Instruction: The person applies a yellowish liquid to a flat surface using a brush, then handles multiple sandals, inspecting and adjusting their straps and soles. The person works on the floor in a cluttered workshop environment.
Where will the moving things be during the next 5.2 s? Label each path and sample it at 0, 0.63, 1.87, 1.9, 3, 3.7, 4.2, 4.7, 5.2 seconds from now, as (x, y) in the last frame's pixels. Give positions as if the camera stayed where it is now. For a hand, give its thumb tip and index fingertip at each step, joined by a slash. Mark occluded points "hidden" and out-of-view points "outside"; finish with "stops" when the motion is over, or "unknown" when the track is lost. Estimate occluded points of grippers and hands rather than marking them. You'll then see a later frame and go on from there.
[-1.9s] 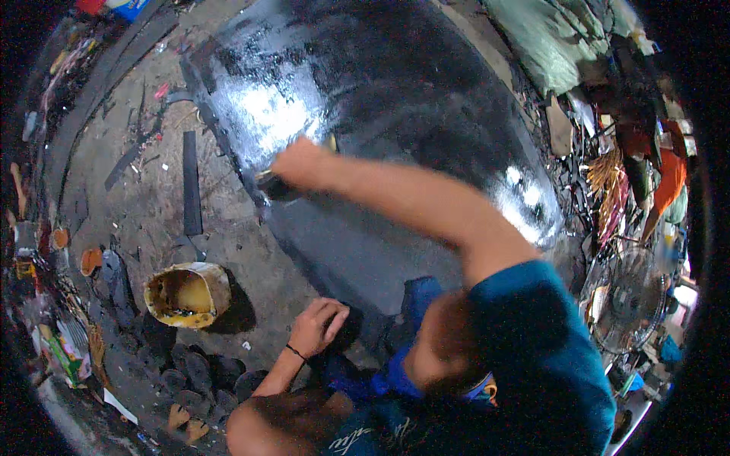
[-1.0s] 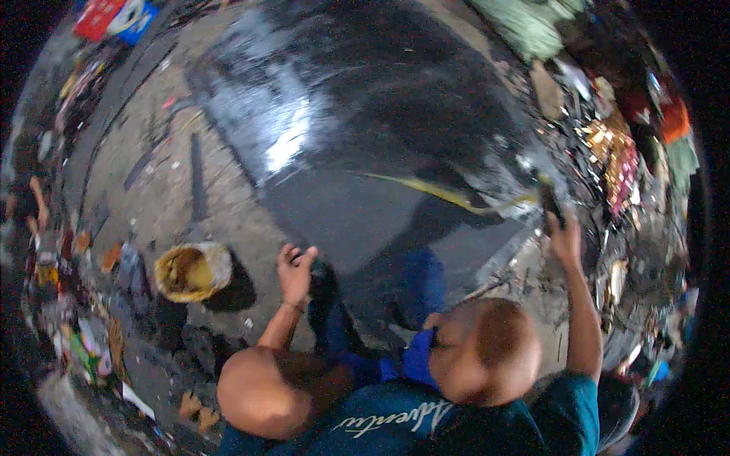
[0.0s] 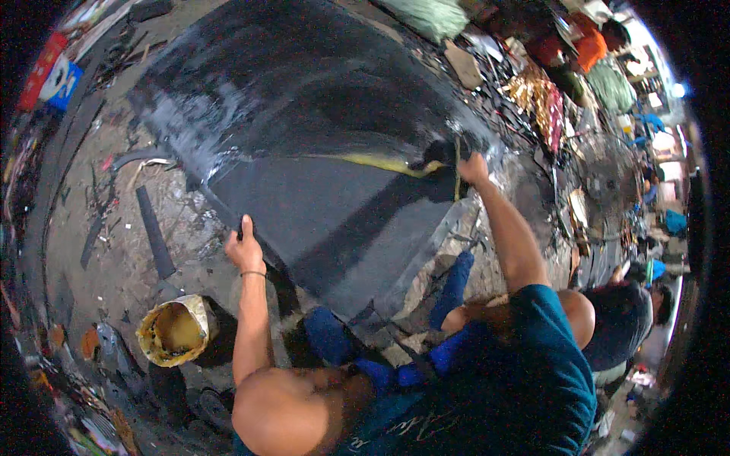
black glue spreader: (461, 168) (249, 149) (466, 183) (467, 179) (465, 172) (381, 246) (405, 162) (241, 218) (292, 208)
left hand: (247, 218)/(250, 231) (294, 250)/(281, 246) (294, 274)/(273, 269) (293, 275)/(271, 270) (299, 288)/(286, 286) (295, 283)/(287, 289) (305, 286)/(295, 284) (325, 285)/(315, 286) (343, 315)/(335, 322)
right hand: (460, 161)/(468, 159) (241, 142)/(240, 136) (484, 187)/(471, 175) (483, 182)/(472, 170) (470, 169)/(474, 167) (397, 270)/(392, 245) (411, 183)/(415, 178) (273, 217)/(259, 214) (308, 209)/(294, 222)

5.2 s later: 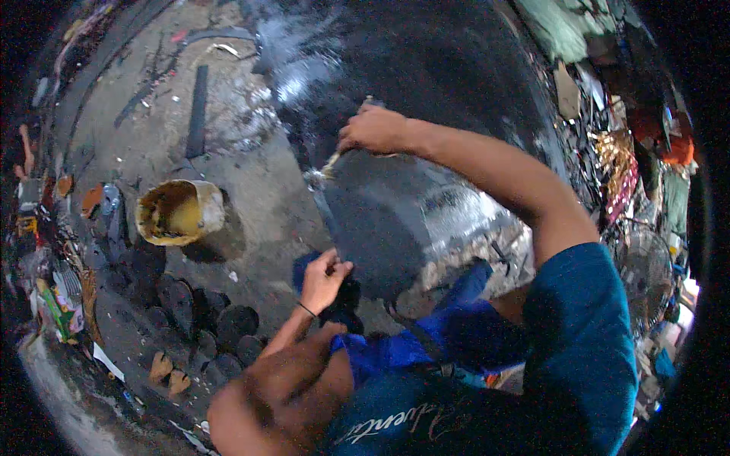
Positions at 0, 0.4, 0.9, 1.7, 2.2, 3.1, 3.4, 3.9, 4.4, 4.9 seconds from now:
black glue spreader: (348, 139) (421, 177) (336, 179) (376, 219) (390, 221) (312, 176) (309, 158) (321, 177) (366, 264) (416, 135)
left hand: (350, 266)/(338, 269) (361, 273)/(347, 283) (375, 296)/(372, 302) (371, 333)/(374, 324) (373, 328)/(376, 323) (371, 319)/(374, 315) (373, 319)/(377, 315) (376, 325)/(380, 318) (378, 332)/(379, 327) (377, 327)/(378, 320)
right hand: (363, 147)/(344, 153) (439, 192)/(426, 171) (368, 203)/(348, 189) (391, 222)/(390, 204) (421, 218)/(397, 210) (337, 168)/(326, 166) (328, 164)/(313, 162) (359, 188)/(336, 179) (388, 266)/(363, 256) (416, 129)/(419, 123)

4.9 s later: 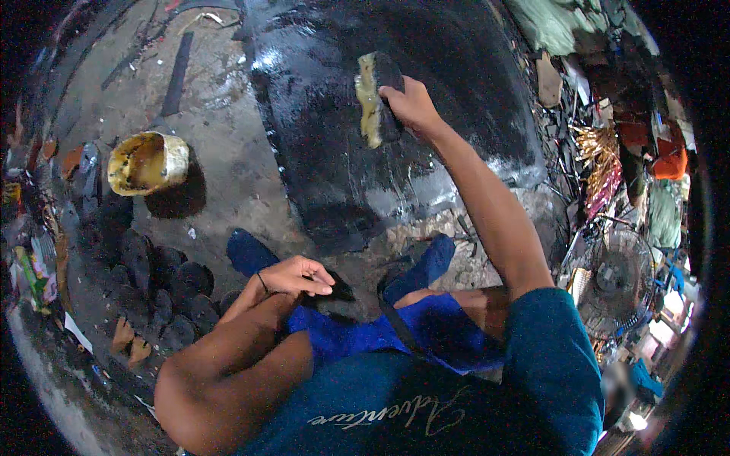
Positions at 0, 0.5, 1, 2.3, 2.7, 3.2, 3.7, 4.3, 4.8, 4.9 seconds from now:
black glue spreader: (380, 99) (358, 199) (425, 103) (450, 100) (430, 169) (457, 157) (111, 170) (254, 115) (266, 134) (260, 129)
left hand: (328, 292)/(330, 287) (327, 291)/(330, 287) (324, 278)/(326, 277) (314, 258)/(320, 263) (316, 262)/(317, 270) (315, 259)/(322, 264) (323, 256)/(335, 261) (226, 382)/(181, 359) (286, 312)/(313, 272) (306, 271)/(325, 250)
right hand: (379, 93)/(385, 89) (389, 203)/(363, 188) (428, 99)/(428, 100) (455, 96)/(457, 88) (455, 173)/(438, 163) (464, 157)/(463, 140) (145, 159)/(125, 150) (260, 107)/(256, 97) (270, 120)/(279, 114) (268, 113)/(275, 106)

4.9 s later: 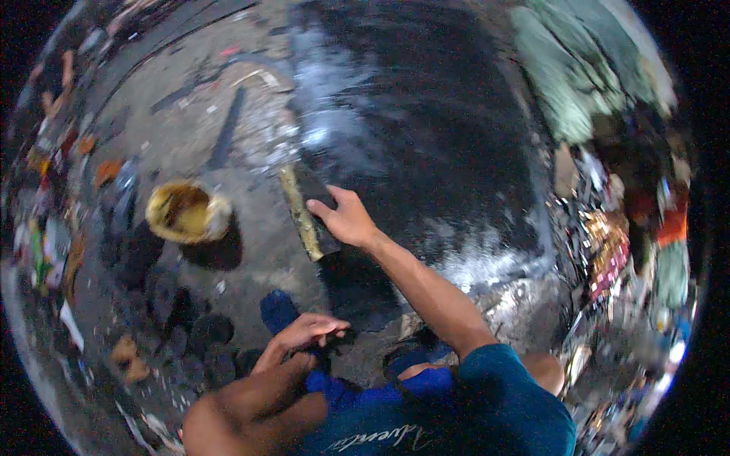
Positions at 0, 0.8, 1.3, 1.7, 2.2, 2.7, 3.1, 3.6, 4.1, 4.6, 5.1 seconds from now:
black glue spreader: (310, 211) (437, 121) (475, 125) (475, 135) (392, 157) (535, 176) (486, 158) (529, 121) (377, 79) (401, 86) (461, 252)
yellow-stained glue container: (187, 212) (187, 212) (187, 212) (187, 212) (187, 212) (187, 212) (187, 212) (189, 216) (192, 216) (191, 209) (176, 180)
left hand: (337, 346)/(354, 330) (332, 326)/(341, 336) (330, 326)/(338, 335) (338, 324)/(345, 332) (339, 325)/(347, 335) (198, 270)/(213, 268) (178, 245)/(196, 241) (177, 243)/(187, 238) (183, 250)/(192, 243) (186, 238)/(194, 232) (157, 209)/(179, 197)
right hand: (321, 199)/(326, 192) (472, 124)/(458, 108) (504, 131)/(494, 117) (488, 123)/(487, 115) (425, 150)/(415, 136) (546, 173)/(555, 165) (505, 175)/(507, 162) (538, 115)/(548, 121) (394, 74)/(383, 63) (407, 74)/(404, 66) (496, 247)/(484, 240)

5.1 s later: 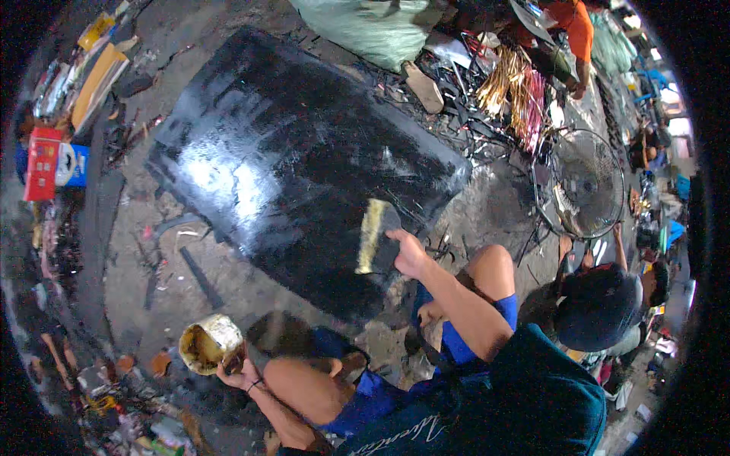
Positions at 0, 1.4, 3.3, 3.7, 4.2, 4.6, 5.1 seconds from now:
black glue spreader: (378, 237) (200, 446) (374, 433) (374, 433) (374, 433) (374, 433) (358, 424)
yellow-stained glue container: (211, 344) (572, 342) outside (330, 436) (333, 437) (346, 442) hidden
glue-stained black rubber cover: hidden hidden (363, 450) (366, 430) (382, 423) (407, 436) (379, 404)
wooden-handled glue brush: hidden hidden outside (362, 446) outside outside outside
left hand: (217, 363)/(217, 346) (585, 407)/(558, 338) outside (317, 440)/(320, 435) (320, 442)/(320, 430) (333, 443)/(335, 433) (313, 445)/(316, 444)
right hand: (388, 231)/(379, 231) (201, 452)/(202, 446) outside (377, 444)/(389, 445) outside/(390, 452) outside (360, 451)/(367, 448)

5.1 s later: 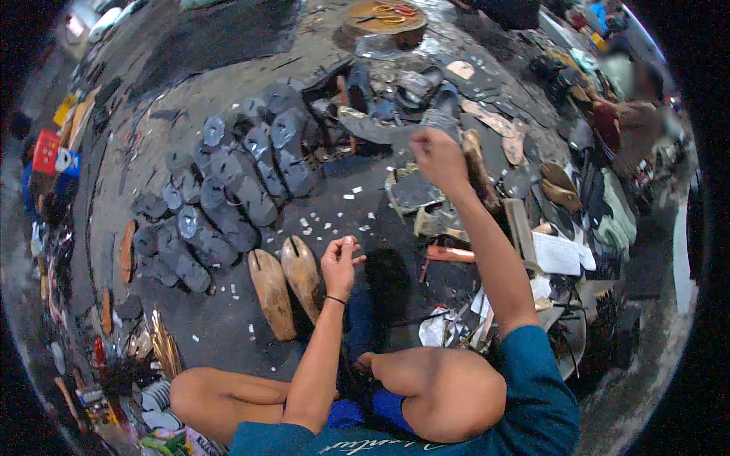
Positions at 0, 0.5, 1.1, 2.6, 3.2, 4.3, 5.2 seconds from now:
black glue spreader: (376, 128) (381, 83) hidden (439, 169) stops
brown flip-flop with dark straps: (341, 91) (341, 91) (346, 94) (313, 453) outside outside (227, 387)
wooden shoe last: (303, 277) (303, 277) (303, 277) (303, 277) (303, 277) (303, 277) (324, 427)
left hand: (349, 238)/(356, 239) (343, 238)/(342, 234) (358, 202)/(356, 206) (317, 439)/(302, 418) outside/(323, 441) outside/(331, 449) (235, 378)/(239, 355)
right hand: (413, 147)/(421, 140) (391, 88)/(391, 81) (354, 145)/(365, 134) (336, 425)/(332, 409) (358, 455)/(338, 443) (372, 448)/(344, 450) (367, 453)/(354, 415)

